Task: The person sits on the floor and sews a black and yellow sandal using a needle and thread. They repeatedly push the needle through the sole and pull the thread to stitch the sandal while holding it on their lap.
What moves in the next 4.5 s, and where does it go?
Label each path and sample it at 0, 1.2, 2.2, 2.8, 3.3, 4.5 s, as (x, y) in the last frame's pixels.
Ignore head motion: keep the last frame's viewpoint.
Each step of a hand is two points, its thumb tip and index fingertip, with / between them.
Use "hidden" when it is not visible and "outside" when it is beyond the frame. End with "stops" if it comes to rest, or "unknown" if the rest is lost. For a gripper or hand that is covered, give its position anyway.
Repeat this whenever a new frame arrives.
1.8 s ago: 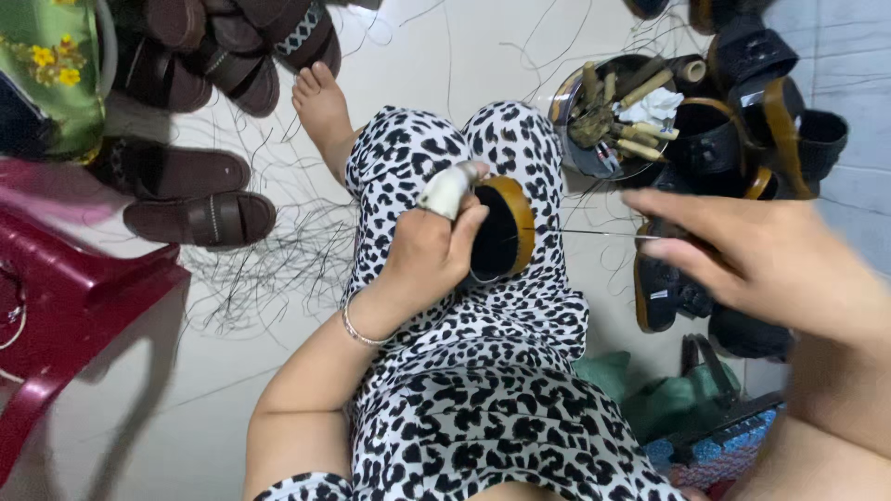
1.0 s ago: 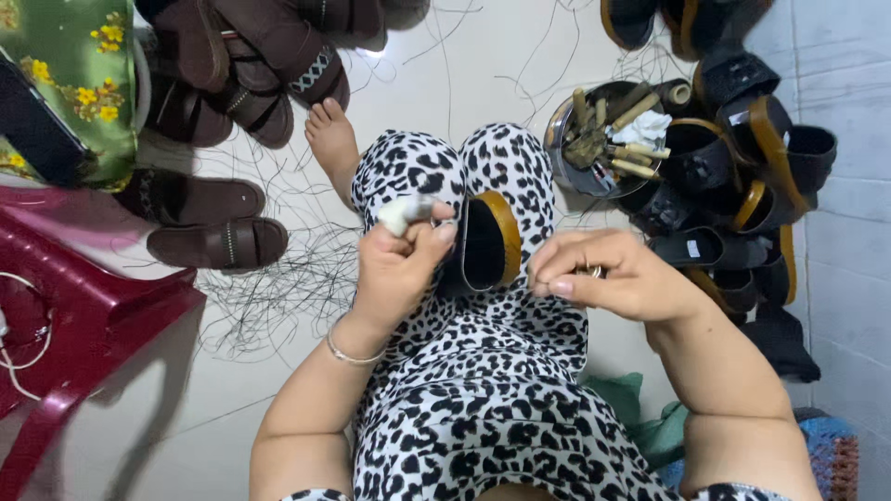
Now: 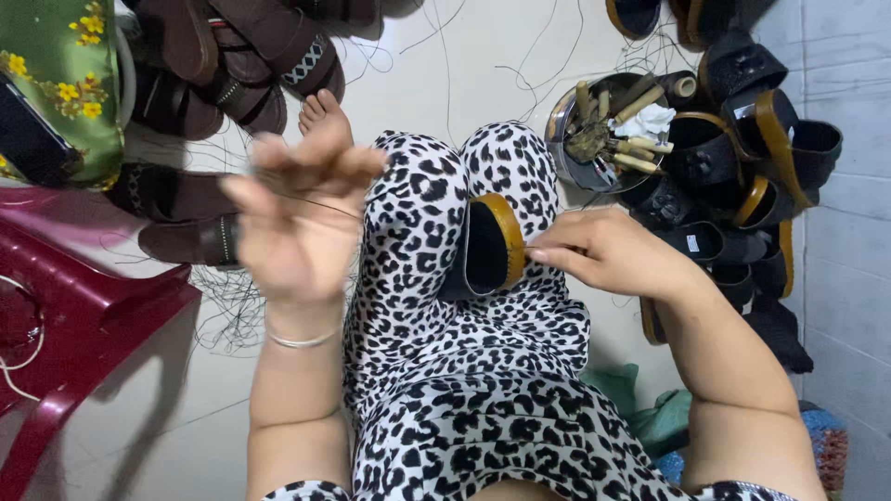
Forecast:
black sandal with yellow sole: (484, 248) (503, 238) (514, 243) (513, 231) (501, 240) (509, 248)
sewing awl needle: hidden hidden (579, 294) (558, 273) stops
black sewing thread: (334, 209) (371, 262) hidden hidden (525, 282) (529, 288)
left hand: (237, 184)/(273, 149) (241, 258)/(282, 274) (546, 303)/(535, 225) (547, 290)/(536, 217) (547, 334)/(541, 321) (508, 303)/(516, 298)
right hand: (536, 257)/(527, 255) (555, 256)/(566, 219) (589, 305)/(560, 285) (560, 280)/(563, 265) (565, 281)/(553, 259) (554, 283)/(550, 263)

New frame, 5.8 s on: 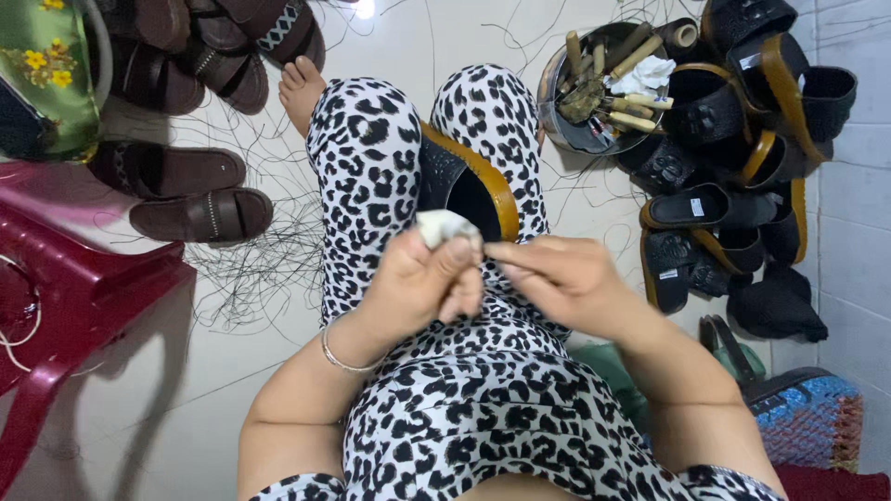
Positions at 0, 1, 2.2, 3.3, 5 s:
sewing awl needle: (507, 260) (574, 255) (562, 235) (528, 219) hidden
black sewing thread: (486, 253) (520, 246) (452, 220) (493, 223) (480, 223)
left hand: (465, 237)/(485, 257) (489, 253)/(479, 198) (327, 164)/(284, 131) (516, 244)/(487, 184) (434, 245)/(438, 247)
right hand: (516, 269)/(492, 254) (538, 250)/(531, 255) (570, 252)/(534, 222) (530, 227)/(528, 202) (762, 90)/(746, 100)

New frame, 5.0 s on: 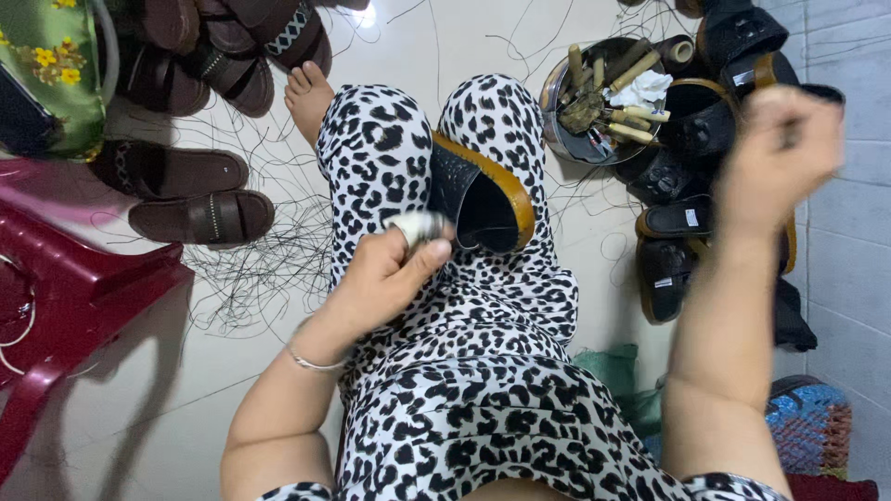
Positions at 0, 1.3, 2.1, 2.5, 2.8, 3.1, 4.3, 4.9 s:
black sandal with yellow sole: (480, 195) (480, 195) (491, 186) (488, 178) (484, 187) stops
sewing awl needle: hidden (592, 206) (575, 224) (543, 218) (532, 217) (531, 221) (510, 243) (549, 220)
black sewing thread: (487, 230) (471, 231) (487, 227) (495, 225) (501, 224) (504, 221) (500, 246) (422, 191)
left hand: (444, 251)/(446, 253) (392, 221)/(405, 231) (527, 250)/(494, 177) (529, 248)/(496, 173) (507, 238)/(490, 225) (495, 250)/(503, 230) (482, 249)/(490, 227) (346, 195)/(401, 183)
right hand: (759, 107)/(743, 116) (549, 232)/(547, 173) (585, 241)/(542, 215) (554, 232)/(548, 204) (539, 222)/(534, 206) (540, 228)/(533, 206) (535, 224)/(524, 223) (546, 230)/(525, 202)

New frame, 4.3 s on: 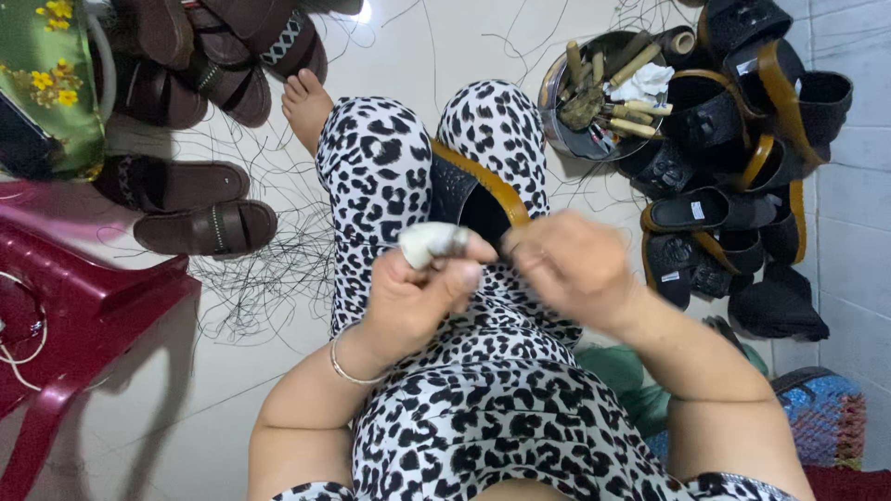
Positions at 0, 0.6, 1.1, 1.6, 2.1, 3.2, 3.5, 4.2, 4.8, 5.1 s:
black sandal with yellow sole: (475, 192) (475, 192) (475, 192) (475, 192) (472, 191) (462, 170) (462, 165) stops
sewing awl needle: (510, 255) (548, 230) (560, 239) (585, 217) (561, 240) (562, 273) (571, 268) (537, 257) stops
black sewing thread: (500, 259) (418, 208) (472, 230) (464, 239) (510, 242) hidden hidden hidden (503, 264) (505, 261)
left hand: (481, 265)/(489, 241) (340, 220)/(395, 206) (260, 156)/(309, 177) (352, 249)/(362, 250) (469, 271)/(448, 232) (514, 284)/(499, 208) (520, 275)/(505, 205) (519, 269)/(506, 213) (495, 276)/(485, 287) (501, 297)/(509, 280)
right hand: (535, 235)/(524, 234) (546, 240)/(523, 212) (583, 145)/(574, 197) (516, 234)/(509, 201) (535, 224)/(529, 186) (551, 291)/(530, 267) (568, 282)/(538, 260) (535, 266)/(538, 246) (534, 269)/(531, 248) (533, 268)/(529, 244)

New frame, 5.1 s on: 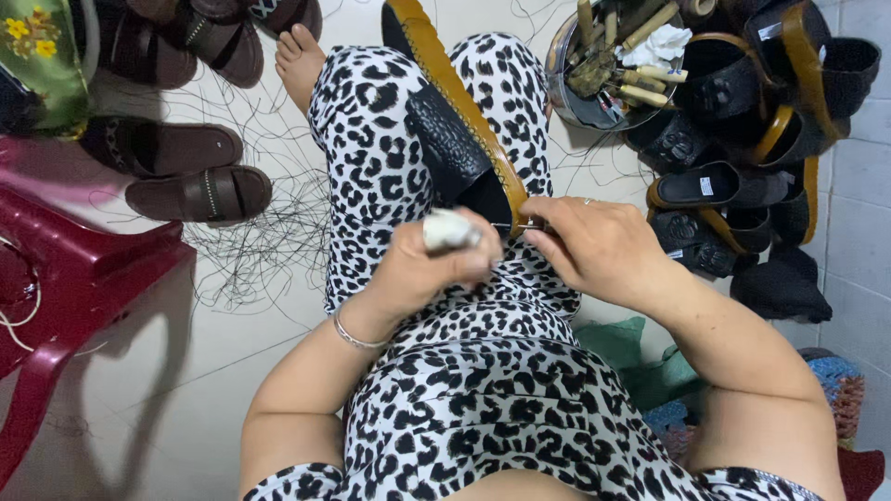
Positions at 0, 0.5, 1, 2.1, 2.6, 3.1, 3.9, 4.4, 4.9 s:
sewing awl needle: (530, 225) (622, 242) (572, 274) (560, 250) (571, 232) (588, 231) (568, 230) (527, 218) (533, 218)
black sewing thread: (498, 227) (574, 233) (533, 251) (373, 200) (448, 210) (382, 209) (443, 216) (493, 223) (516, 217)
left hand: (493, 264)/(502, 247) (498, 223)/(502, 191) (474, 216)/(454, 236) (309, 172)/(354, 162) (328, 135)/(366, 134) (230, 158)/(233, 173) (521, 236)/(504, 157) (489, 231)/(486, 230) (501, 241)/(500, 225)
right hand: (529, 235)/(525, 210) (625, 250)/(590, 215) (552, 268)/(559, 293) (533, 253)/(526, 233) (588, 174)/(572, 216) (574, 233)/(561, 187) (567, 247)/(537, 213) (531, 229)/(531, 210) (559, 237)/(534, 212)

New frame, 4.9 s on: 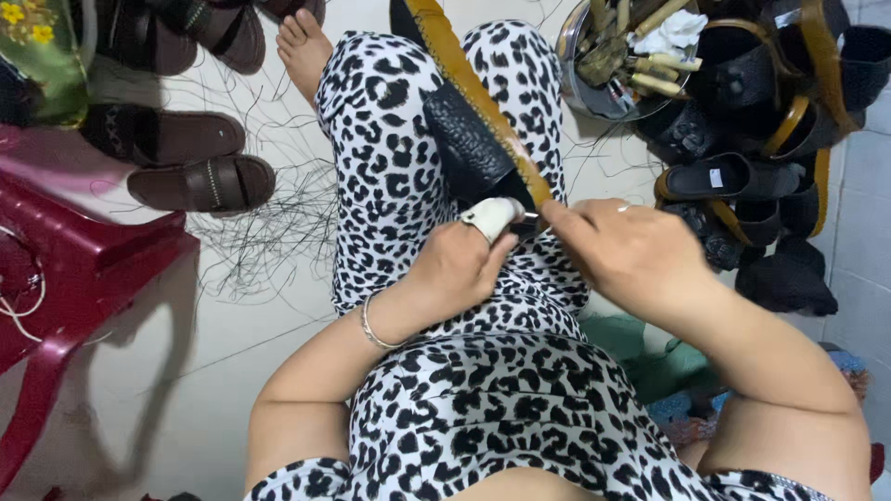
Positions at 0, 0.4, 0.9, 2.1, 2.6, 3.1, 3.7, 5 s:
sewing awl needle: (544, 218) (600, 226) (519, 249) (590, 221) (612, 217) (572, 230) (531, 223) (606, 224)
black sewing thread: (526, 217) (552, 228) (497, 244) (461, 210) (412, 213) hidden hidden (557, 225)
left hand: (511, 241)/(510, 225) (513, 228)/(512, 193) (490, 261)/(495, 215) (331, 143)/(379, 143) (266, 169)/(275, 181) (518, 248)/(482, 152) (525, 236)/(501, 157) (517, 214)/(503, 189)
right hand: (570, 237)/(545, 212) (587, 241)/(576, 229) (528, 261)/(509, 246) (608, 159)/(588, 199) (592, 227)/(580, 180) (576, 241)/(545, 218) (537, 234)/(552, 219) (578, 217)/(573, 237)

